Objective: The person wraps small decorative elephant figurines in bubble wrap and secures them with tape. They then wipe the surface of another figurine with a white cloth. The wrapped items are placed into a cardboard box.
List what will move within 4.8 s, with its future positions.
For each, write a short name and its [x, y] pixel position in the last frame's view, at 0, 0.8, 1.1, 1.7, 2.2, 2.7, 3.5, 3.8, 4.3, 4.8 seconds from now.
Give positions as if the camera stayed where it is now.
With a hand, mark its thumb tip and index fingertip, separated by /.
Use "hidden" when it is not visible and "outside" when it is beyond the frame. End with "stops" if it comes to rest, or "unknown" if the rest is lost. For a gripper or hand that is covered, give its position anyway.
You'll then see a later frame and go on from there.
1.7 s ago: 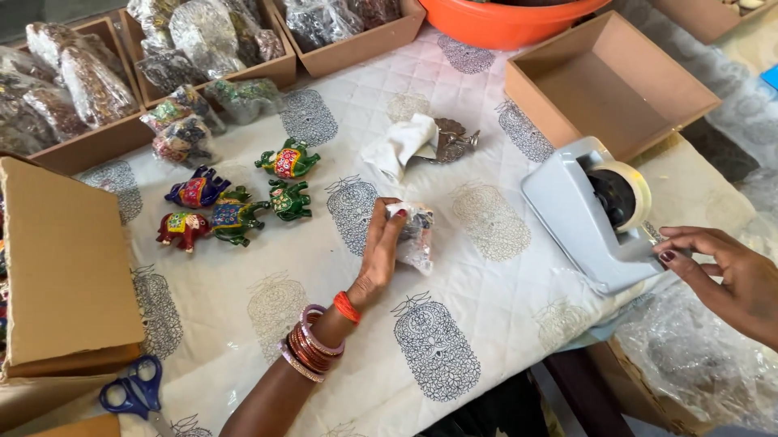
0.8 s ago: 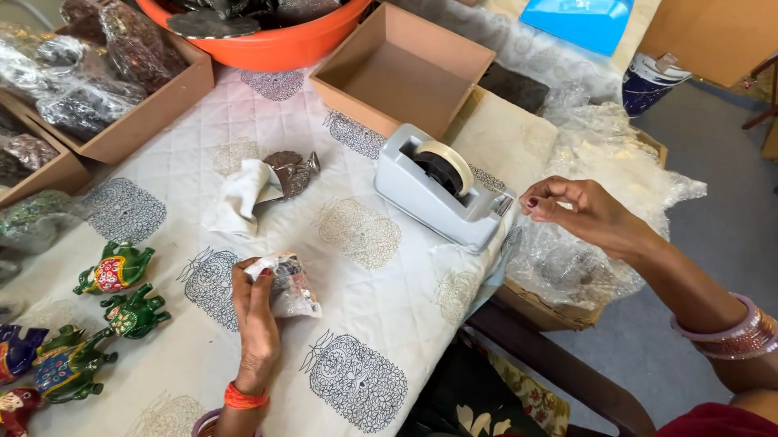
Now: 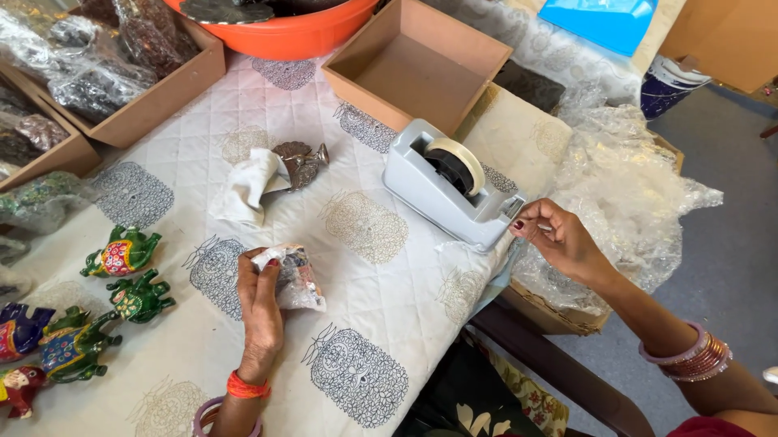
bubble-wrapped elephant figurine: [294, 276] [271, 260] [273, 262] [272, 260] [275, 264] [280, 250] [290, 249] [297, 249] stops
grey tape dispenser: [449, 186] [444, 183] [439, 188] [425, 198] stops
strip of clear tape: [513, 218] [518, 208] [516, 210] [513, 223] [486, 281] [296, 262] [290, 256] [296, 250] hidden hidden
left hand: [272, 266]/[274, 256] [260, 264]/[252, 251] [254, 262]/[249, 251] [254, 261]/[246, 249] [251, 260]/[247, 249] [271, 253]/[264, 231] [276, 251]/[275, 229] [283, 250]/[278, 230] [286, 248]/[287, 225] [285, 249]/[288, 239]
right hand: [519, 230]/[515, 225] [525, 214]/[517, 217] [522, 216]/[513, 216] [525, 207]/[510, 211] [508, 272]/[493, 281] [319, 264]/[309, 269] [306, 267]/[295, 260] [311, 254]/[302, 253] [313, 241]/[302, 252] [315, 257]/[299, 251]

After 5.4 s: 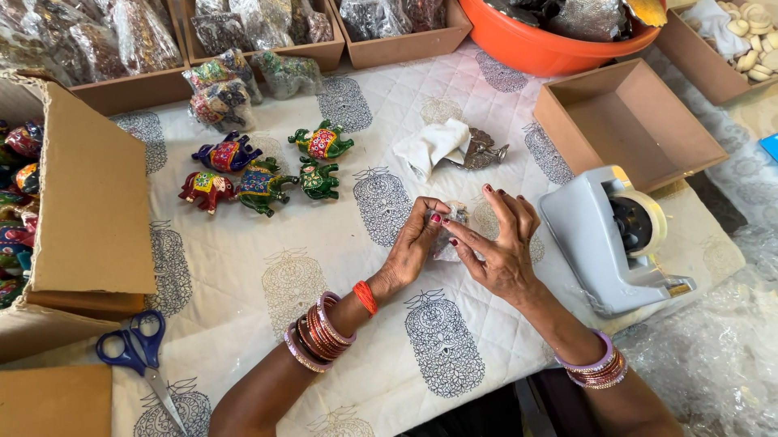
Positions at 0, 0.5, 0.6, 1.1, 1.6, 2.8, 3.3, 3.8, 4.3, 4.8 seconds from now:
bubble-wrapped elephant figurine: [449, 229] [449, 233] [450, 234] [453, 237] [454, 241] [467, 246] [430, 212] [451, 227] [448, 225] [421, 99]
left hand: [436, 215]/[446, 212] [438, 218]/[449, 213] [438, 218]/[449, 216] [438, 222]/[449, 216] [456, 240]/[452, 222] [460, 263]/[460, 222] [434, 243]/[456, 217] [434, 252]/[449, 198] [413, 211]/[425, 211] [420, 200]/[419, 196]
right hand: [455, 240]/[448, 223] [459, 239]/[452, 219] [461, 237]/[454, 218] [475, 242]/[456, 236] [469, 237]/[456, 227] [469, 247]/[467, 223] [472, 246]/[471, 203] [465, 242]/[457, 222] [473, 248]/[460, 215] [431, 131]/[436, 97]

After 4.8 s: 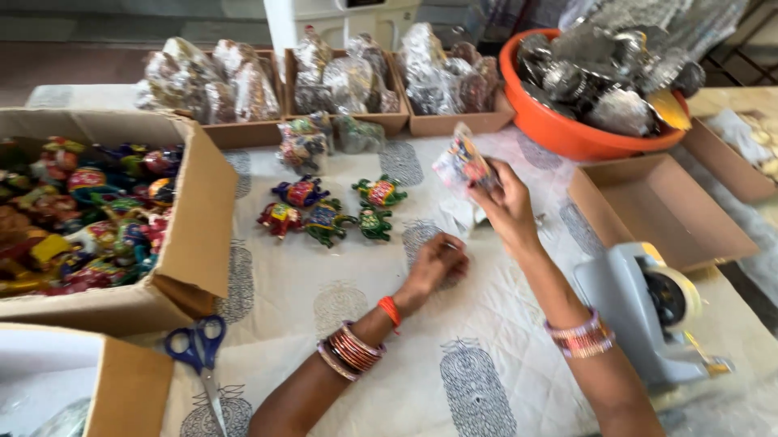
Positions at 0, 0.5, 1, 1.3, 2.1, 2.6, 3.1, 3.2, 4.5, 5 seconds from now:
bubble-wrapped elephant figurine: [467, 161] [377, 135] [360, 137] stops
small green elephant figurine: [374, 223] [374, 223] [374, 223] [374, 223] [374, 223] [374, 223] [380, 219] [382, 218] [401, 226] [376, 224]
green elephant figurine with red saddle: [379, 192] [379, 192] [379, 192] [379, 192] [379, 192] [379, 192] [382, 191] [386, 188] [422, 173] [422, 173]
white cloth: [459, 209] [459, 209] [459, 209] [459, 209] [459, 209] [459, 209] [459, 209] [459, 209] [478, 171] [456, 189]
left hand: [455, 247]/[454, 244] [473, 265]/[475, 262] [473, 265]/[475, 263] [471, 263]/[473, 263] [469, 261]/[470, 262] [468, 272]/[470, 270] [395, 228]/[399, 212] [378, 216]/[372, 197] [402, 224]/[393, 201] [366, 208]/[377, 200]
right hand: [472, 188]/[478, 162] [389, 150]/[384, 125] [376, 153]/[367, 129] [373, 150]/[375, 120] [387, 123]/[407, 77] [396, 192]/[394, 169] [397, 208]/[385, 177] [399, 201]/[393, 173] [468, 179]/[476, 157] [458, 183]/[452, 176]

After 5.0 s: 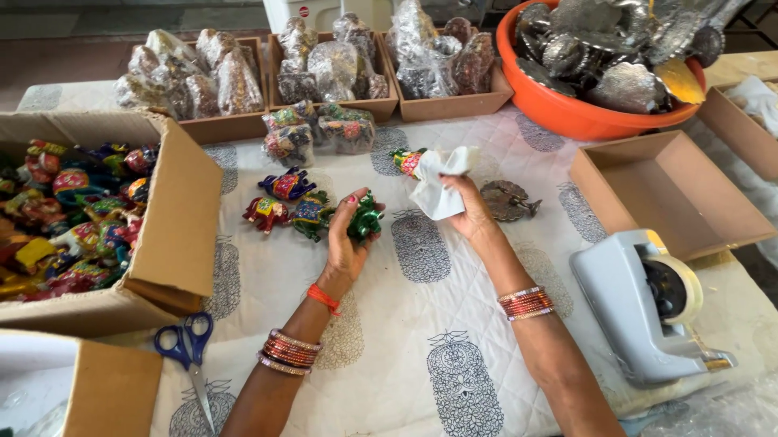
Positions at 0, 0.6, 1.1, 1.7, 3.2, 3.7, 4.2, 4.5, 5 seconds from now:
small green elephant figurine: [363, 217] [370, 212] [388, 212] [380, 206] [360, 203] [361, 197] [388, 214] [404, 224] [382, 218]
white cloth: [442, 180] [370, 196] [392, 181] [398, 191] [370, 203] [374, 221] [377, 222] [424, 204] [377, 198]
left hand: [354, 201]/[366, 192] [383, 221]/[373, 187] [399, 232]/[380, 193] [394, 228]/[379, 192] [366, 211]/[360, 190] [367, 212]/[359, 184] [375, 219]/[371, 188] [404, 247]/[404, 205] [387, 231]/[375, 192]
right hand: [449, 173]/[444, 164] [377, 210]/[377, 178] [404, 200]/[381, 208] [403, 209]/[385, 220] [373, 225]/[378, 183] [373, 224]/[373, 189] [378, 219]/[374, 182] [435, 184]/[417, 182] [376, 222]/[370, 189]

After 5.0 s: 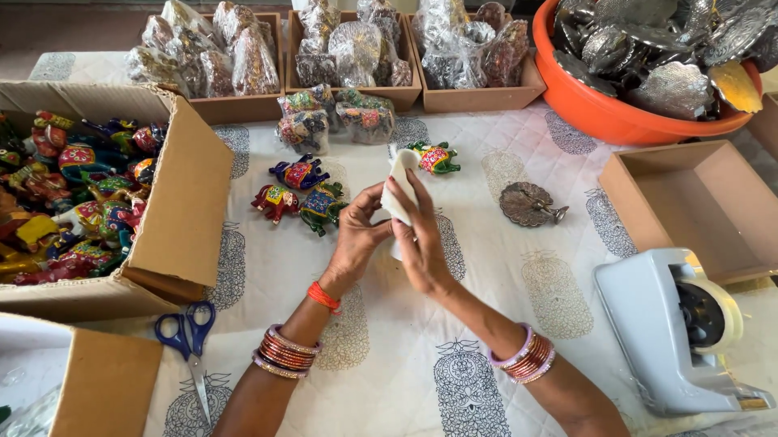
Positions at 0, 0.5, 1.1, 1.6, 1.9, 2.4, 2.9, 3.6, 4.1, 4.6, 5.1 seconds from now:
small green elephant figurine: [401, 211] [381, 203] [393, 202] [404, 202] [410, 202] [396, 193] [390, 178] [406, 208] [405, 206] [403, 204] [416, 211]
white cloth: [400, 192] [398, 197] [385, 187] [390, 195] [426, 209] [410, 188] [398, 193] [424, 205] [405, 196] [420, 221] [424, 204]
left hand: [406, 225]/[396, 184] [405, 222]/[393, 186] [388, 212]/[372, 176] [392, 212]/[370, 175] [415, 224]/[395, 185] [404, 216]/[387, 183] [395, 214]/[383, 192] [413, 230]/[402, 192] [408, 222]/[401, 189] [396, 221]/[392, 190] [423, 231]/[414, 193]
right hand: [396, 217]/[393, 182] [398, 218]/[401, 180] [382, 233]/[378, 195] [387, 229]/[383, 193] [435, 184]/[414, 186] [405, 217]/[418, 174] [387, 227]/[394, 184] [425, 200]/[431, 168] [405, 217]/[412, 172] [432, 194]/[413, 176] [436, 196]/[429, 166]

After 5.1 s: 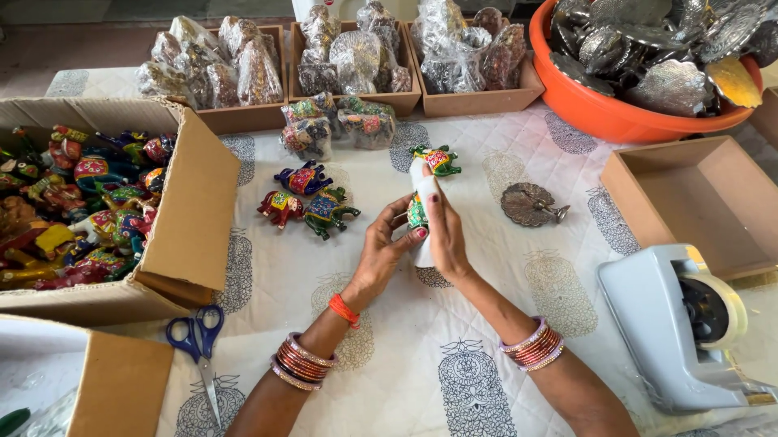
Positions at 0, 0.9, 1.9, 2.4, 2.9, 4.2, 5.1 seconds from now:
small green elephant figurine: [417, 214] hidden hidden [411, 228] [407, 227] [408, 212] [410, 234]
white cloth: [424, 206] [403, 196] [411, 193] [413, 204] [414, 206] [431, 224] [418, 214]
left hand: [424, 233]/[414, 196] [405, 225]/[400, 199] [410, 239]/[402, 209] [412, 246]/[404, 208] [414, 241]/[400, 208] [401, 219]/[405, 192] [390, 215]/[411, 212]
right hand: [435, 198]/[428, 169] [402, 217]/[404, 179] [417, 209]/[428, 170] [428, 206]/[417, 192] [425, 211]/[423, 193] [438, 189]/[413, 188] [434, 189]/[405, 181]

